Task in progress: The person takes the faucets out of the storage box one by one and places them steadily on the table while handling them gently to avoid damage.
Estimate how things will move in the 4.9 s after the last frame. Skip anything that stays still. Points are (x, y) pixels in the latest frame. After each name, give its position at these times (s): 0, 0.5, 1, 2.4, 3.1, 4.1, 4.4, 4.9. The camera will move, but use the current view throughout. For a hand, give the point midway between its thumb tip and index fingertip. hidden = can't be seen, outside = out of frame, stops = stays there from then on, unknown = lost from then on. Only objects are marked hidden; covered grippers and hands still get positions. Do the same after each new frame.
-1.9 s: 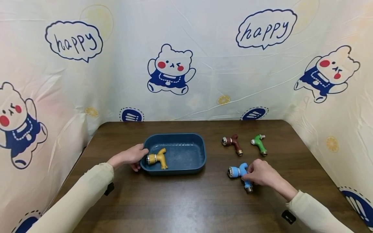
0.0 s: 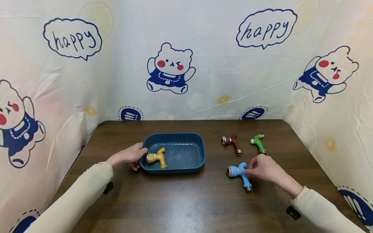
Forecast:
right hand: (241, 173) (242, 171) (241, 170) (237, 165) (233, 163) (227, 160) (225, 159) (222, 156)

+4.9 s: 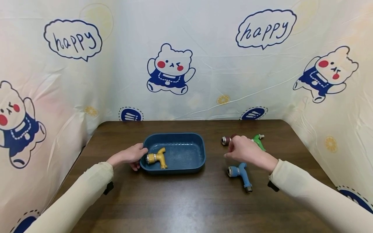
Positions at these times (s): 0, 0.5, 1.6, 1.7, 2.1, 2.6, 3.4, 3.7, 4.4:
right hand: (222, 156) (220, 155) (205, 152) (204, 152) (197, 151) (191, 150) (182, 150) (178, 151) (171, 152)

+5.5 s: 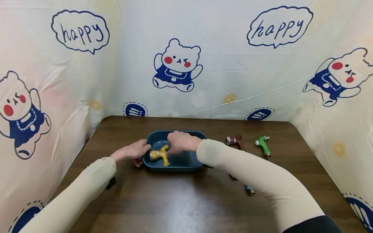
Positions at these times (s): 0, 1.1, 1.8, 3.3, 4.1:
yellow faucet: (161, 154) (160, 154) (163, 153) (173, 152) (173, 152)

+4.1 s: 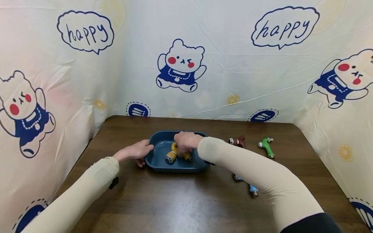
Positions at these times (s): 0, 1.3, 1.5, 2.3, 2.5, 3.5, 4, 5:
yellow faucet: (175, 153) (178, 154) (179, 154) (180, 154) (181, 155) (183, 154) (186, 154) (189, 154)
right hand: (174, 152) (175, 151) (176, 151) (178, 152) (178, 152) (182, 152) (185, 154) (189, 154)

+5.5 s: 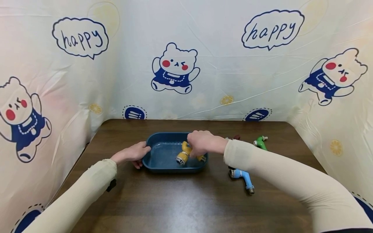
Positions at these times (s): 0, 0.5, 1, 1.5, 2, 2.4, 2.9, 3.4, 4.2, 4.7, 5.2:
yellow faucet: (186, 154) (189, 155) (191, 156) (195, 156) (197, 157) (199, 158) (200, 160) (202, 160) (205, 161) (208, 162) (211, 163)
right hand: (187, 155) (190, 155) (192, 157) (196, 158) (199, 159) (200, 161) (202, 162) (204, 162) (209, 164) (211, 165) (215, 166)

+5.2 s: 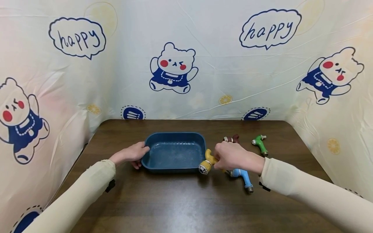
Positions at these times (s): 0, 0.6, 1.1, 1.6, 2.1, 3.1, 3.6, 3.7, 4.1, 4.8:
yellow faucet: (210, 162) (213, 163) (215, 165) (218, 167) (220, 168) (224, 168) (229, 169) (230, 168) (233, 169) (237, 169)
right hand: (214, 166) (217, 167) (219, 169) (222, 170) (224, 172) (230, 173) (233, 173) (234, 173) (238, 174) (242, 175)

